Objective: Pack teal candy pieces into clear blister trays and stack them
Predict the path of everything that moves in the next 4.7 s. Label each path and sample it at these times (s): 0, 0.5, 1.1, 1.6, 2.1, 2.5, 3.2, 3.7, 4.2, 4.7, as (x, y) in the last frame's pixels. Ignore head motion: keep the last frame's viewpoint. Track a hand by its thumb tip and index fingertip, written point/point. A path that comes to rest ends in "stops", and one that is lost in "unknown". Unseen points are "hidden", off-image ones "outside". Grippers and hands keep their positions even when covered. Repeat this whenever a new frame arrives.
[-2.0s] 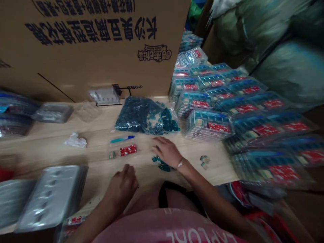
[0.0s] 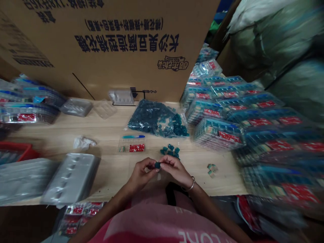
clear blister insert tray: (152, 175) (149, 174) (152, 173) (154, 173) (146, 179) (146, 179) (143, 180) (151, 174) (144, 178) (142, 182)
teal candy piece: (157, 165) (152, 166) (153, 170) (153, 173) stops
teal candy piece: hidden hidden hidden (158, 154) (149, 161) (147, 166) (147, 169) (147, 172) hidden hidden
teal candy piece: hidden hidden hidden hidden hidden hidden hidden (163, 150) (146, 162) hidden
left hand: (159, 169)/(158, 168) (145, 166)/(147, 164) (151, 173)/(152, 174) (150, 175)/(154, 174) (148, 165)/(147, 162) (149, 168)/(146, 163) (141, 174)/(141, 174) (150, 172)/(151, 168) (144, 161)/(140, 158) (139, 175)/(142, 171)
right hand: (160, 165)/(159, 164) (152, 167)/(150, 166) (150, 175)/(153, 173) (159, 156)/(159, 155) (150, 164)/(150, 163) (152, 169)/(152, 170) (144, 177)/(144, 177) (163, 152)/(161, 152) (148, 165)/(145, 163) (143, 175)/(142, 174)

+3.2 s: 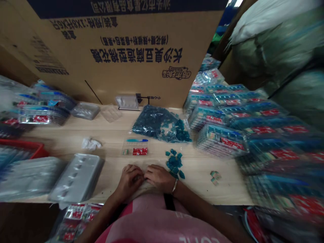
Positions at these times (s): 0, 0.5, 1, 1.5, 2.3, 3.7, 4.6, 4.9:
clear blister insert tray: (145, 184) (154, 178) (146, 181) (144, 186) (157, 175) stops
teal candy piece: hidden (166, 155) (149, 166) hidden hidden hidden hidden (145, 174)
teal candy piece: hidden hidden hidden hidden hidden (169, 153) (163, 171) (148, 188)
left hand: (143, 178)/(143, 178) (152, 177)/(154, 173) (147, 164)/(143, 162) (142, 178)/(144, 175) (165, 157)/(166, 154) (170, 155)/(170, 150) (167, 177)/(162, 177) (149, 183)/(149, 191)
right hand: (146, 181)/(146, 181) (166, 156)/(163, 157) (151, 169)/(148, 166) (145, 179)/(144, 178) (174, 154)/(170, 152) (185, 159)/(183, 157) (169, 176)/(167, 179) (153, 192)/(148, 190)

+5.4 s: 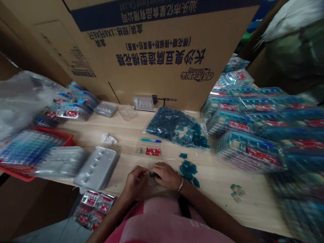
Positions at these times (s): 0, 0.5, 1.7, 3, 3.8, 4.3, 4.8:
clear blister insert tray: (151, 179) (163, 177) (153, 181) (160, 168) (156, 156) (174, 160) (197, 165)
clear tray with blue pen and red candy: (149, 147) (149, 147) (149, 147) (149, 147) (156, 162) (158, 158) (201, 175)
teal candy piece: (176, 173) (175, 173) (165, 175) (175, 170) hidden hidden hidden
teal candy piece: hidden (169, 173) (159, 176) (168, 168) hidden hidden hidden
teal candy piece: hidden (163, 173) (153, 177) (160, 167) hidden hidden hidden
teal candy piece: (158, 173) (158, 172) (146, 178) (153, 165) hidden hidden hidden
teal candy piece: (151, 174) (152, 172) (141, 179) (145, 165) hidden hidden hidden
left hand: (147, 175)/(149, 172) (148, 175)/(152, 173) (138, 189)/(139, 194) (144, 168)/(145, 158) (148, 157)/(146, 153) unknown
right hand: (154, 176)/(151, 176) (177, 180)/(178, 185) (169, 188)/(166, 185) (169, 169)/(163, 157) (152, 179)/(153, 156) (153, 174)/(152, 160) (210, 196)/(208, 179)

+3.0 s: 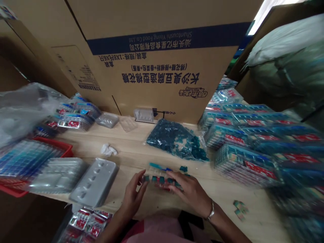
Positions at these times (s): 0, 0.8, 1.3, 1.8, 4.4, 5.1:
clear blister insert tray: (161, 182) (157, 169) (176, 174) (201, 180) (247, 154) (247, 154)
clear tray with blue pen and red candy: (159, 175) (158, 175) (160, 172) (203, 190) (245, 159) (245, 159)
clear tray with blue pen and red candy: (70, 121) (70, 121) hidden hidden (87, 117) (164, 173)
left hand: (145, 182)/(146, 171) (149, 170)/(147, 165) unknown
right hand: (171, 183)/(165, 170) (153, 194)/(154, 169) (154, 189)/(153, 173) (214, 214)/(211, 194) (215, 198)/(216, 189) (223, 197)/(223, 189)

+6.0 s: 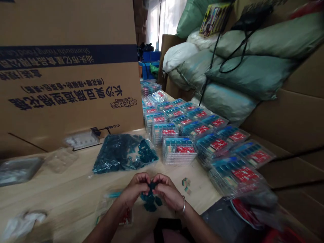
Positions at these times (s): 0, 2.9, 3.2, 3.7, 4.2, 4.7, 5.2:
clear blister insert tray: hidden hidden hidden (14, 156) (101, 191) (81, 208) (81, 208)
teal candy piece: (152, 185) hidden hidden hidden (155, 184) (117, 210) (106, 211)

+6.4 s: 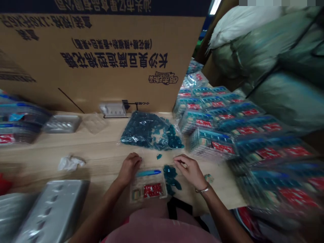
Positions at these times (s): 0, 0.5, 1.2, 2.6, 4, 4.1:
clear blister insert tray: (144, 161) (145, 161) (146, 157) (129, 167) (147, 163) (147, 163)
teal candy piece: hidden (170, 166) (158, 165) (134, 163) (143, 160) (143, 160)
left hand: (140, 161)/(143, 164) (143, 162)/(146, 164) (159, 166)/(157, 163) (125, 173)/(127, 172) (162, 172)/(164, 171) (165, 173)/(168, 172)
right hand: (175, 161)/(172, 163) (171, 167)/(167, 168) (161, 165)/(160, 163) (134, 167)/(132, 167) (171, 167)/(168, 169) (172, 167)/(168, 169)

